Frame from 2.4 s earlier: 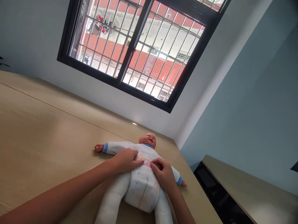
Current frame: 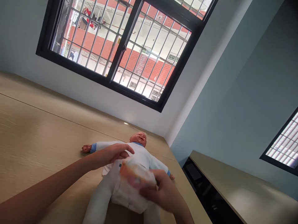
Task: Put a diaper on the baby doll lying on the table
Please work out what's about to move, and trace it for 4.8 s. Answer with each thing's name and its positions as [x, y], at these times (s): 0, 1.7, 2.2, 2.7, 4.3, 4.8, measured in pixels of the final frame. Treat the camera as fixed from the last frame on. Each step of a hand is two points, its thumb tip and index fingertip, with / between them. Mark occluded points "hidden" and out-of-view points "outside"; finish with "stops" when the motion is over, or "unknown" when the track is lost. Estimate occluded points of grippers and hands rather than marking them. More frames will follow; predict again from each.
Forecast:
white printed diaper: [133, 185] hidden outside outside hidden hidden
left hand: [130, 149]/[133, 154] outside unknown

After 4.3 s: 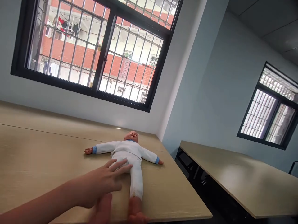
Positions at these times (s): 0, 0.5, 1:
left hand: [100, 196]/[117, 194] [129, 204]/[133, 197] [139, 152]/[139, 149]

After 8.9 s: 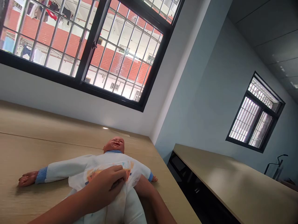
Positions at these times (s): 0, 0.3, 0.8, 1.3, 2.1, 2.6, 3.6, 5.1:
white printed diaper: [103, 196] [98, 202] [85, 211] [84, 211] [82, 213] [82, 214] [85, 213] [87, 203]
left hand: [122, 180]/[123, 186] [126, 188]/[116, 190] [117, 194]/[108, 191] [121, 191]/[119, 180] [123, 167]/[112, 180] [120, 190]/[121, 200] [114, 189]/[121, 180] [112, 196]/[127, 168]
right hand: [118, 185]/[117, 180] [119, 187]/[120, 185] [126, 197]/[127, 196] [121, 190]/[118, 186] [131, 185]/[131, 181] [130, 185]/[129, 184] [132, 193]/[133, 192] [122, 178]/[120, 180]

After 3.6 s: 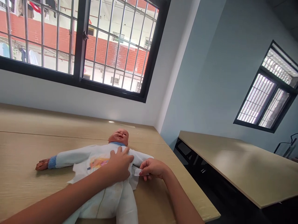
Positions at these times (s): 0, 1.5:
white printed diaper: [101, 192] [101, 184]
left hand: [123, 172]/[129, 165] [122, 178]/[133, 155]
right hand: [140, 175]/[141, 174] [130, 163]/[128, 165]

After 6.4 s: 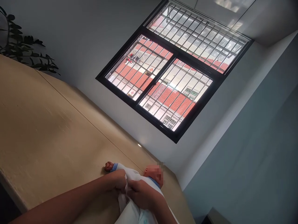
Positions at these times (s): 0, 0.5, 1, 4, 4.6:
white printed diaper: [140, 213] [143, 215] [145, 219] outside outside
right hand: [130, 192]/[129, 196] [137, 188]/[140, 190] [137, 190]/[140, 193] [160, 193]/[160, 193] [160, 210]/[165, 217]

